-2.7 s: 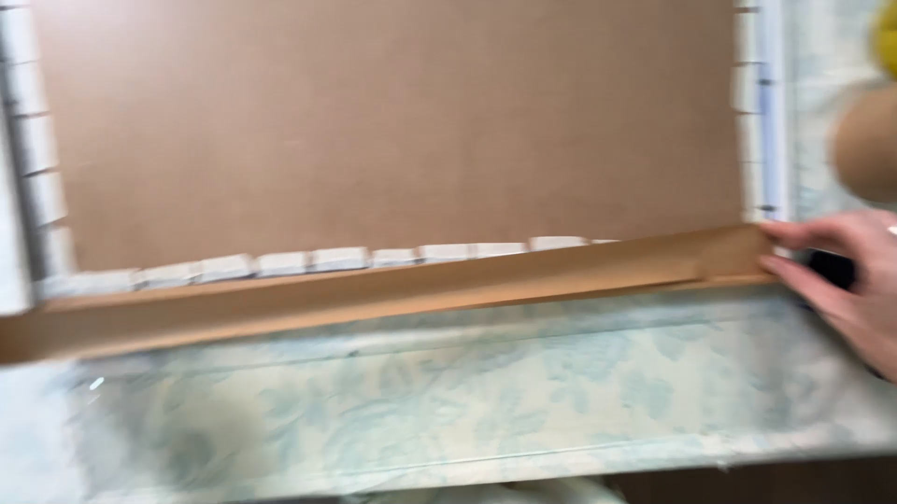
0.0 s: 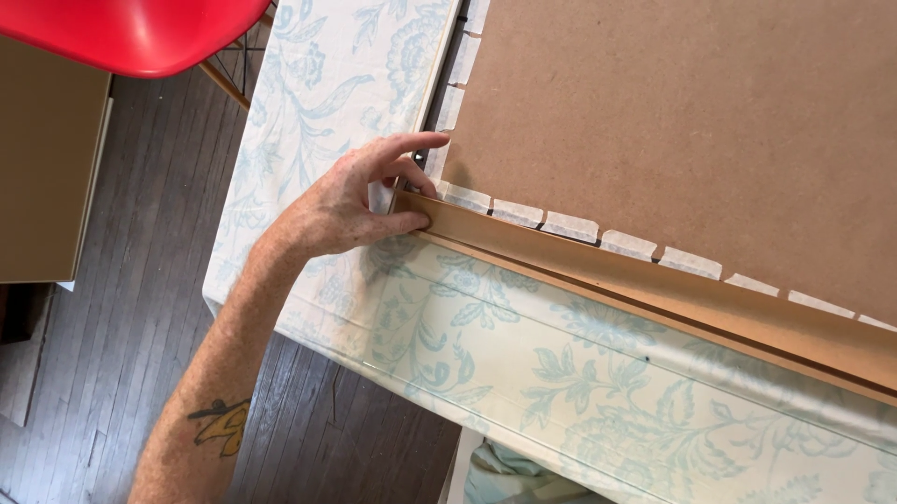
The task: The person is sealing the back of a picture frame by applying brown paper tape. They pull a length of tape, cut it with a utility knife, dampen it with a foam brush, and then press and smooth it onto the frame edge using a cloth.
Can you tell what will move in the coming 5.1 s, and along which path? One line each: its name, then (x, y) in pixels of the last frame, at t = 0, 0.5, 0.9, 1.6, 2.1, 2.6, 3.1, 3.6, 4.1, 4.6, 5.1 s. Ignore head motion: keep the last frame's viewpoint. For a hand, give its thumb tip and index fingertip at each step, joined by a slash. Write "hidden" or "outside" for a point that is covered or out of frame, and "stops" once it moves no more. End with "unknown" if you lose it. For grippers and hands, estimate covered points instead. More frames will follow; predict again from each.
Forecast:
strip of brown paper tape: (785, 333) (819, 333) (821, 327) (775, 319) (771, 314) (785, 326) (797, 328) (819, 336) (837, 353) (846, 355) (857, 358)
left hand: (423, 226)/(450, 135) (427, 225)/(460, 152) (548, 286)/(542, 262) (612, 297)/(629, 285) (612, 299)/(629, 287) (682, 318)/(698, 302) (689, 322)/(703, 302) (767, 358)/(787, 335) (781, 348)/(775, 343) (740, 343)/(752, 345) (733, 342)/(741, 346)

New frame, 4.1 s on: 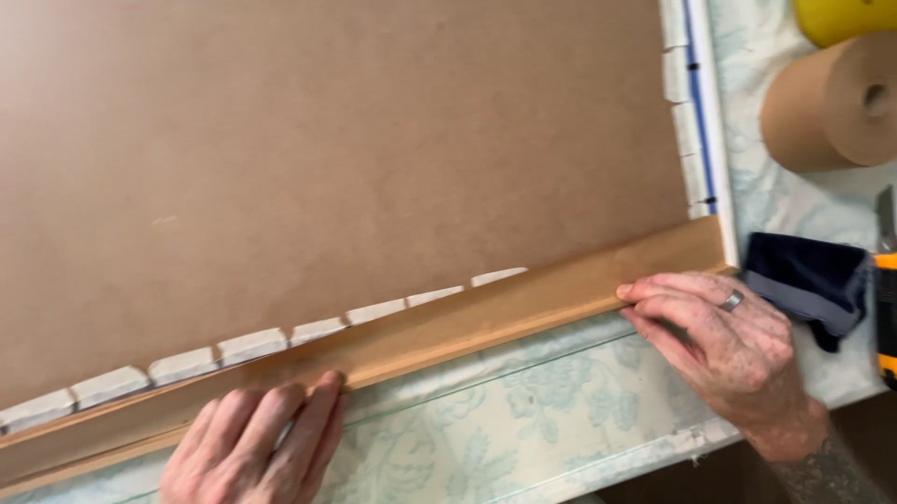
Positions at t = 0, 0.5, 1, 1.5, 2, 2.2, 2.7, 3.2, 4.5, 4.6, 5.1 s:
strip of brown paper tape: (378, 350) (371, 341) (371, 340) (368, 339) (370, 338) (372, 338) (372, 343) (372, 337) (398, 312) (392, 317) (349, 349)
left hand: (338, 375)/(328, 377) (341, 368)/(344, 369) (341, 368)/(338, 375) (338, 379)/(338, 373) (345, 377)/(341, 376) (347, 377)/(344, 377) (339, 375)/(339, 374) (343, 371)/(341, 373) (244, 428)/(232, 417) (188, 451)/(177, 438) outside
right hand: (622, 305)/(633, 301) (670, 299)/(689, 279) (711, 283)/(725, 271) (720, 280)/(743, 280) (735, 280)/(743, 261) (724, 284)/(745, 250) (717, 297)/(736, 242) (685, 305)/(705, 276) (585, 325)/(593, 301) (516, 343)/(515, 325) (184, 468)/(128, 461)

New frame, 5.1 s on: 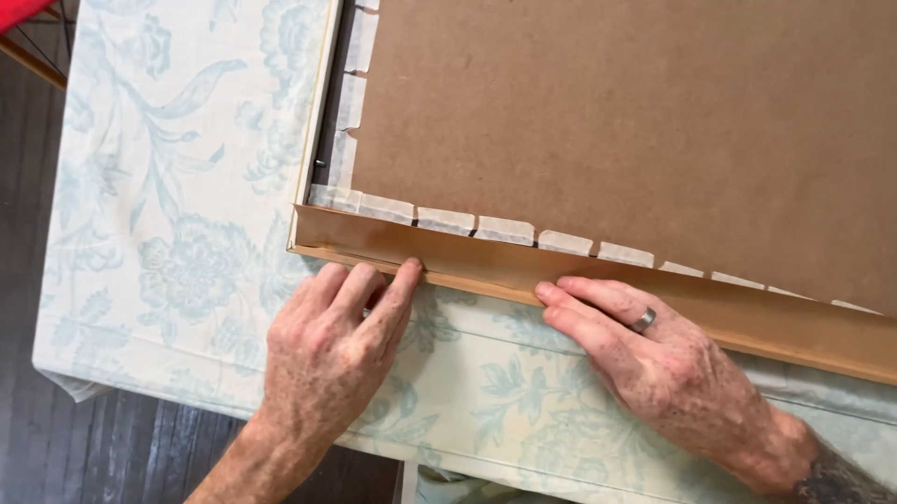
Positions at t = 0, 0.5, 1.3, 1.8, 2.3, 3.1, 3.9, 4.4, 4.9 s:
strip of brown paper tape: (694, 311) (634, 297) (622, 292) (645, 290) stops
dark navy cloth: outside outside outside outside outside outside (860, 266) (735, 246) (525, 200)
left hand: (401, 279)/(416, 263) (284, 258)/(310, 244) (287, 237)/(265, 249) outside/(547, 413) outside (633, 430)/(641, 392) (451, 325)/(423, 274) (447, 317)/(408, 261) (449, 318)/(406, 263)
right hand: (586, 333)/(549, 303) (505, 311)/(463, 285) (353, 263)/(283, 240) (795, 451)/(650, 299) outside outside (865, 336)/(796, 318) (728, 301)/(684, 288) (519, 259)/(497, 255)

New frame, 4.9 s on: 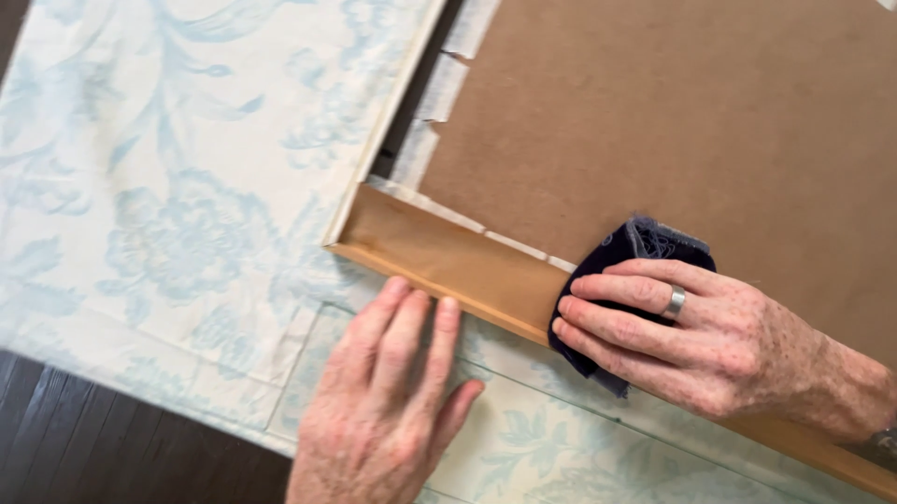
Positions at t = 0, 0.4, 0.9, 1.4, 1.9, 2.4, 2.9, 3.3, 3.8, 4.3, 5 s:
dark navy cloth: (624, 280) (421, 218) (293, 211) (295, 237) (354, 229) (352, 226) (361, 189) (315, 259) (569, 315) (820, 405) (643, 403)
left hand: (486, 378)/(451, 306) (467, 377)/(435, 305) (468, 370)/(429, 302) (468, 368)/(426, 304) (472, 374)/(428, 303) (477, 375)/(430, 302) (472, 370)/(427, 302) (478, 373)/(427, 296) (481, 378)/(442, 304) (472, 374)/(447, 304) (480, 376)/(442, 303)
right hand: (593, 341)/(565, 326) (448, 288)/(416, 268) (360, 228)/(337, 222) (364, 222)/(327, 222) (412, 219)/(357, 193) (408, 224)/(353, 194) (423, 199)/(371, 181) (370, 244)/(337, 237) (511, 309)/(493, 300) (770, 425)/(713, 398) (617, 368)/(594, 346)

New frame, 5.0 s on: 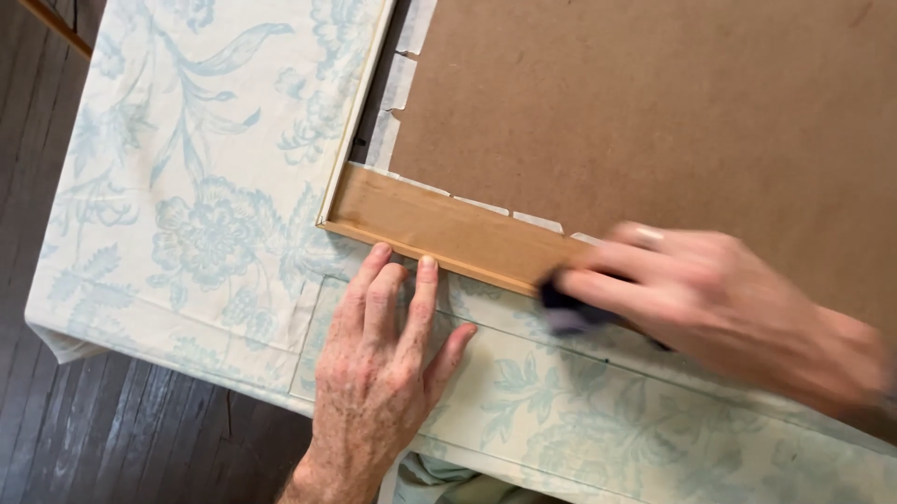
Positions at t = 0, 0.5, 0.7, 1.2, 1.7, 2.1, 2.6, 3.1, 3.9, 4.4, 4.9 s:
dark navy cloth: (582, 301) (710, 353) (643, 335) (647, 331) (685, 321) (677, 321) (656, 314) (668, 316) (641, 320) (571, 301) (541, 274)
right hand: (587, 299)/(566, 284) (731, 330)/(677, 318) (662, 321)/(623, 310) (675, 320)/(622, 309) (667, 307)/(632, 298) (629, 317)/(614, 307) (649, 311)/(624, 313) (665, 322)/(646, 322) (615, 317)/(626, 306) (564, 303)/(569, 292) (569, 279)/(560, 267)

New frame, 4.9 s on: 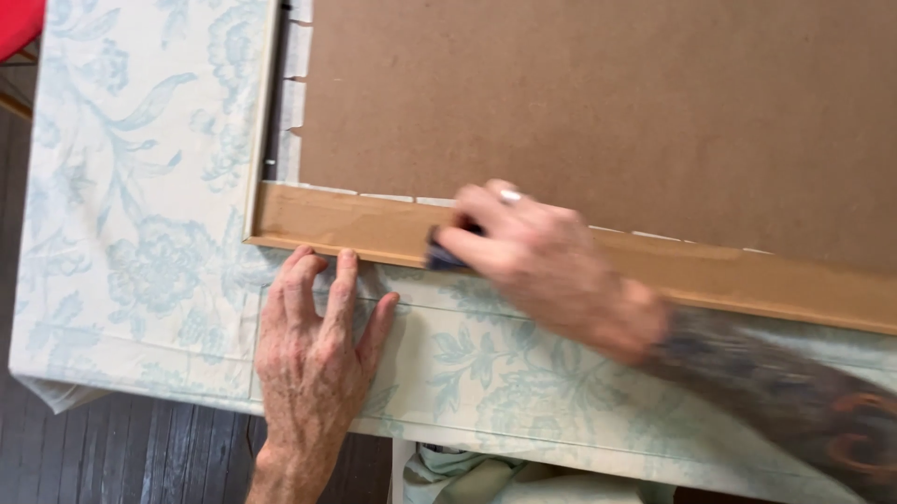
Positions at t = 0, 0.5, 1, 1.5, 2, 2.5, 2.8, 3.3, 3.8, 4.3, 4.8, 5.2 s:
dark navy cloth: (451, 249) (451, 235) (753, 289) (756, 284) (696, 279) (816, 283) (791, 279) (837, 306) outside outside outside outside
left hand: (392, 292)/(349, 252) (397, 292)/(357, 254) (405, 295)/(364, 257) (402, 294)/(360, 260) (398, 288)/(364, 256) (385, 283)/(360, 254) (370, 270)/(352, 256) (354, 257)/(335, 257) (784, 427)/(795, 350) outside outside outside
right hand: (478, 249)/(465, 239) (466, 239)/(460, 236) (771, 300)/(750, 272) (760, 297)/(760, 268) (712, 292)/(712, 262) (822, 304)/(822, 276) (801, 297)/(814, 276) (851, 315)/(856, 293) outside outside outside outside

